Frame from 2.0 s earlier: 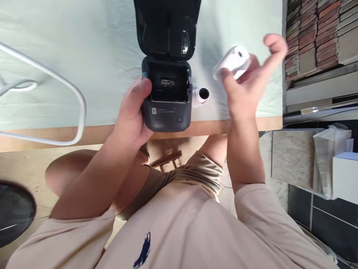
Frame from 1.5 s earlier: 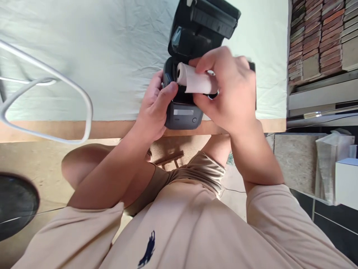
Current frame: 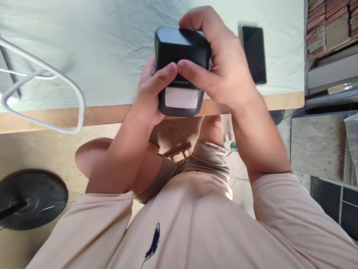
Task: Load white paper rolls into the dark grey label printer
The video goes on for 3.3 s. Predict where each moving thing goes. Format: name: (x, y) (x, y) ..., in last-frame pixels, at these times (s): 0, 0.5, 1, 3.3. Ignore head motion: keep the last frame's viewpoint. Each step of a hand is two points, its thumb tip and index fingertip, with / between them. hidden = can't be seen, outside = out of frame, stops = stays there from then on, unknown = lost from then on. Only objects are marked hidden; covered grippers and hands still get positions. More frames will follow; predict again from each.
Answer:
white paper roll with small core: (181, 98) (178, 84) (178, 59) (221, 54)
white paper roll with wide black core: (212, 68) (212, 68) (212, 68) (245, 34)
left hand: (176, 61)/(178, 55) (145, 49)/(168, 50) (150, 38)/(178, 39) (163, 41)/(186, 44)
right hand: (177, 65)/(176, 33) (190, 72)/(183, 28) outside/(192, 5) (243, 55)/(239, 22)

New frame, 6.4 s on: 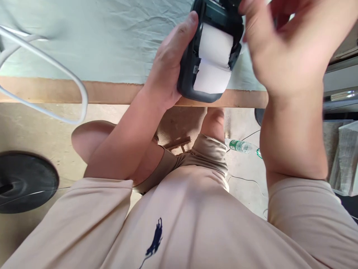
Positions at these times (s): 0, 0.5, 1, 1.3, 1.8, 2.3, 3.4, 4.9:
dark grey label printer: (209, 57) (205, 59) (205, 47) (200, 40) (198, 37) (200, 46) (201, 46) (207, 50)
white paper roll with small core: (253, 30) (253, 30) (253, 30) (253, 30) (251, 28) (216, 3) (199, 69) (209, 40)
white paper roll with wide black core: (215, 51) (210, 44) (277, 55) (237, 57) stops
left hand: (195, 11)/(209, 25) (192, 10)/(206, 27) outside/(203, 20) outside/(203, 5) outside (186, 5)/(194, 21) (192, 3)/(212, 15) (195, 7)/(195, 13)

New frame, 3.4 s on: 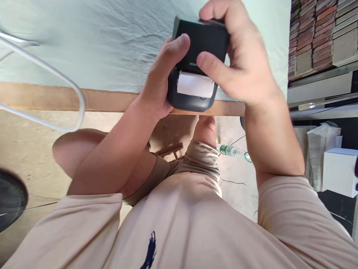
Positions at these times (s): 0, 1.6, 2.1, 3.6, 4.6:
dark grey label printer: (197, 66) (201, 68) (200, 75) hidden (205, 69)
white paper roll with small core: (195, 84) (203, 61) (202, 58) (238, 49) (238, 49)
white paper roll with wide black core: (224, 75) (224, 75) hidden (212, 80) (209, 50)
left hand: (190, 33)/(206, 42) (191, 34)/(191, 39) (197, 39)/(195, 41) unknown
right hand: (201, 56)/(197, 27) (227, 38)/(236, 24) (210, 69)/(203, 44) (221, 75)/(211, 66) (222, 64)/(213, 33)

